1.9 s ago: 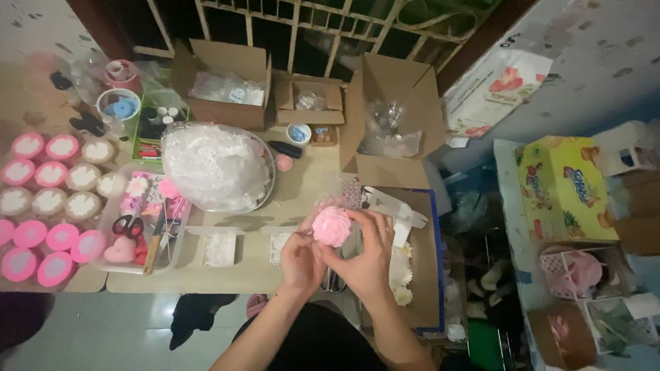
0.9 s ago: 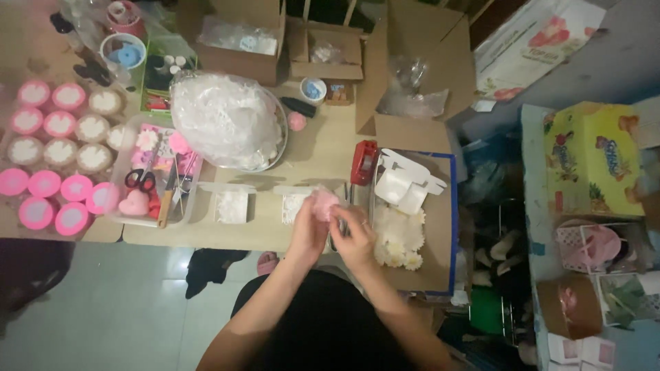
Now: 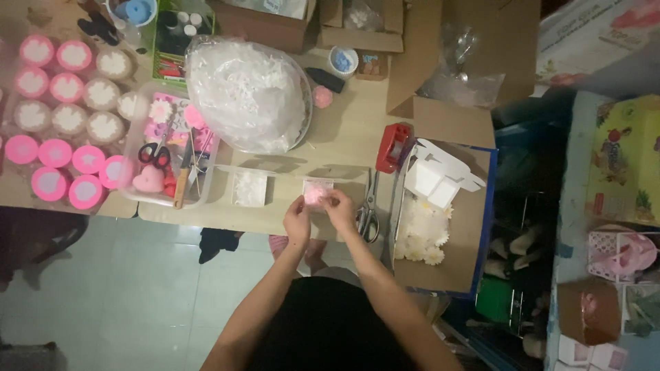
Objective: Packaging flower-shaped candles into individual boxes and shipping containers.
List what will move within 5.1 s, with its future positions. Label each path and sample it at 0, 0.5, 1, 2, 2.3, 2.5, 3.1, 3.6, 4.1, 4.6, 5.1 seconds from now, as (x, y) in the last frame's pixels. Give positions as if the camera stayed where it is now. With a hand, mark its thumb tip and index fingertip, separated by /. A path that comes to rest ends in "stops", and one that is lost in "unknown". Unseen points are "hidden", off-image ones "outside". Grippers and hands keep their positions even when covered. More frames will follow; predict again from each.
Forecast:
pink flower candle: (317, 196) (316, 192) (331, 181) outside outside outside outside (594, 308) outside outside (636, 331)
bubble wrap piece: (317, 196) (316, 194) (327, 177) (454, 266) (462, 275) (460, 276) hidden hidden hidden hidden hidden
white window gift box: (318, 192) (317, 190) (336, 178) outside outside outside outside (589, 310) outside outside (635, 340)
left hand: (306, 205)/(301, 196) (311, 200)/(299, 194) (323, 179)/(313, 168) (458, 276)/(454, 235) (465, 283)/(459, 238) (462, 282)/(456, 240) (433, 254)/(451, 210) (429, 238)/(411, 182) (456, 277)/(476, 185) (467, 255)/(442, 196) (455, 238)/(424, 181)
right hand: (320, 199)/(327, 191) (320, 197)/(328, 195) (339, 182)/(346, 173) (420, 329)/(531, 265) (426, 321)/(511, 270) (427, 325)/(516, 283) (417, 311)/(480, 219) (455, 250)/(494, 203) (459, 275)/(520, 196) (493, 286)/(557, 243) (434, 261)/(520, 214)

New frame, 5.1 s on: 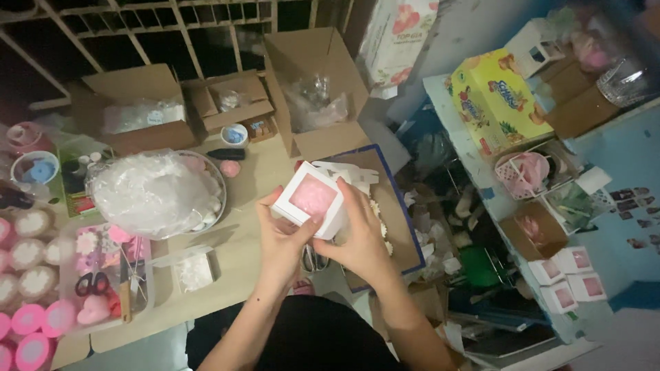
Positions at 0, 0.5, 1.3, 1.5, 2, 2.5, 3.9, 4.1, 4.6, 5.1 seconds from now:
pink flower candle: (312, 196) (318, 203) (496, 261) (574, 274) (577, 314) (567, 275) (541, 264) stops
white window gift box: (312, 200) (317, 207) (484, 261) (561, 278) (563, 312) (562, 276) (538, 266) stops
left hand: (319, 218)/(285, 191) (323, 225)/(288, 195) (463, 275)/(444, 247) (523, 284)/(510, 261) (554, 336)/(545, 291) (487, 280)/(491, 258) (186, 291)/(180, 288) (205, 276)/(205, 274) (237, 254)/(238, 251) (262, 248)/(263, 245)
right hand: (316, 242)/(341, 180) (324, 248)/(346, 186) (450, 289)/(507, 256) (550, 315)/(589, 267) (548, 343)/(563, 295) (548, 289)/(569, 274) (313, 233)/(314, 226) (356, 236)/(368, 231) (360, 232)/(376, 226) (365, 230)/(375, 230)

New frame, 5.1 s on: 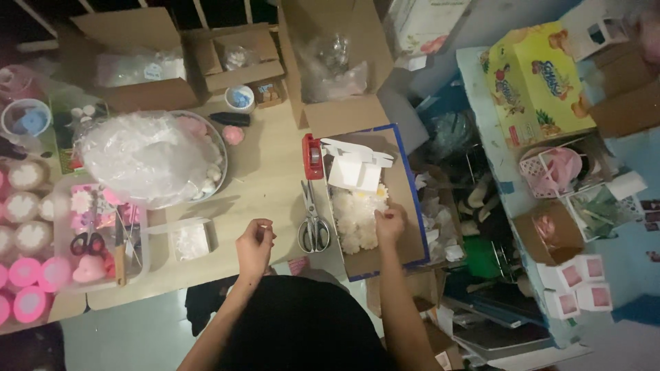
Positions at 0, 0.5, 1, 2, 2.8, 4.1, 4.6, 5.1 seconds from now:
pink flower candle: (233, 135) (233, 135) (233, 135) (230, 141) (231, 199) (242, 224) (201, 247) (187, 230)
bubble wrap piece: (361, 213) (365, 214) (362, 214) (206, 224) (213, 163) (237, 223) (197, 247) (184, 230)
left hand: (269, 227)/(270, 224) (305, 227)/(306, 221) (347, 212)/(365, 239) (200, 227)/(209, 216) (192, 172)/(231, 159) (235, 220)/(247, 208) (195, 250)/(192, 246) (173, 241)/(168, 241)
right hand: (377, 212)/(387, 213) (386, 216)/(391, 218) (378, 231)/(381, 230) (228, 139)/(230, 127) (241, 218)/(232, 175) (260, 245)/(243, 239) (214, 244)/(213, 240) (194, 238)/(205, 230)

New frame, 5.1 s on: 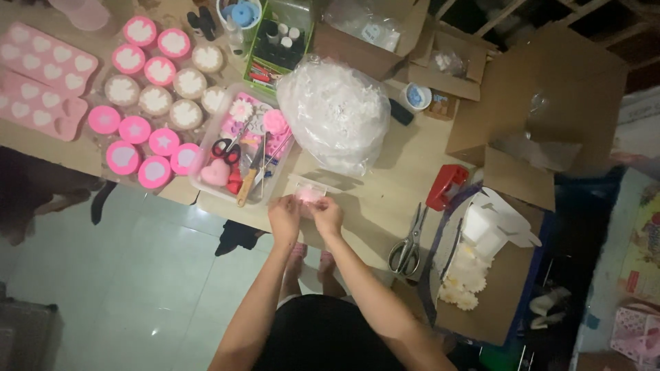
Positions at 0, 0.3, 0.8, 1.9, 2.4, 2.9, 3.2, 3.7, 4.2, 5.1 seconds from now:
pink flower candle: (308, 195) (306, 200) (368, 198) outside (549, 370) (457, 231) (451, 221) (434, 233) (443, 238) (429, 238)
bubble wrap piece: (308, 195) (306, 200) (368, 198) outside hidden hidden hidden hidden hidden hidden
white window gift box: (309, 193) (307, 198) (376, 203) outside outside (460, 249) (452, 238) (439, 249) (447, 254) (428, 248)
left hand: (298, 201)/(293, 197) (299, 208)/(290, 198) (362, 213)/(358, 195) outside (570, 350)/(568, 314) (443, 263)/(428, 210) (418, 238)/(402, 194) (430, 271)/(421, 206) (436, 254)/(396, 215) (425, 270)/(384, 223)
right hand: (307, 203)/(316, 201) (310, 205)/(327, 203) (374, 217)/(380, 204) outside outside/(601, 332) (470, 259)/(480, 214) (459, 247)/(470, 200) (446, 251)/(458, 186) (473, 282)/(497, 216) (408, 275)/(475, 220)

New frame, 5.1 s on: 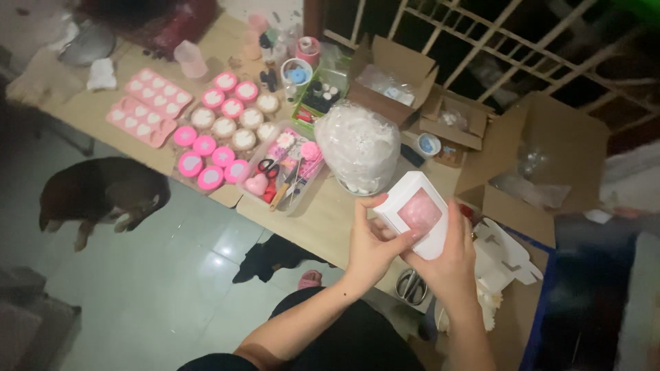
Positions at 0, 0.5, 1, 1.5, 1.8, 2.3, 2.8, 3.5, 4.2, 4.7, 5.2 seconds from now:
pink flower candle: (420, 212) (470, 263) outside outside outside outside outside stops
white window gift box: (417, 213) (464, 269) outside outside outside outside outside stops
plastic bag of white shredded paper: (358, 145) (358, 145) (358, 145) (358, 145) (358, 145) (358, 145) (358, 145) (358, 145) (358, 145) (367, 130) (404, 127)
left hand: (415, 234)/(387, 199) (473, 283)/(458, 246) outside outside outside outside outside outside (196, 313)/(192, 307) unknown
right hand: (404, 250)/(455, 200) (452, 299)/(532, 277) outside outside outside outside outside outside (351, 332)/(384, 302) (364, 159)/(383, 143) (452, 118)/(466, 114)

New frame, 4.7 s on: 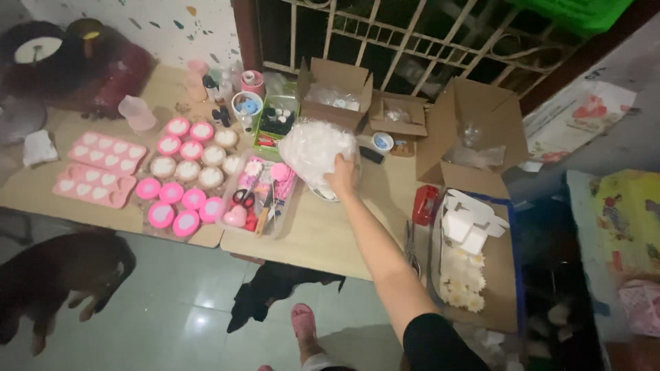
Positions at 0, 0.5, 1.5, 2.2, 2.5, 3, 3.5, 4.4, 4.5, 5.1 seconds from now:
plastic bag of white shredded paper: (319, 153) (351, 141) (417, 203) (400, 211) (404, 216) (397, 220) (400, 216) (408, 214) (409, 214) (403, 214)
right hand: (324, 179)/(336, 160) (388, 125)/(398, 119) (407, 225)/(403, 222) (403, 226)/(410, 218) (420, 223)/(423, 227) (453, 211)/(440, 223) (464, 189)/(451, 201) (447, 219)/(439, 224) (449, 214)/(441, 222) (473, 203)/(470, 210)

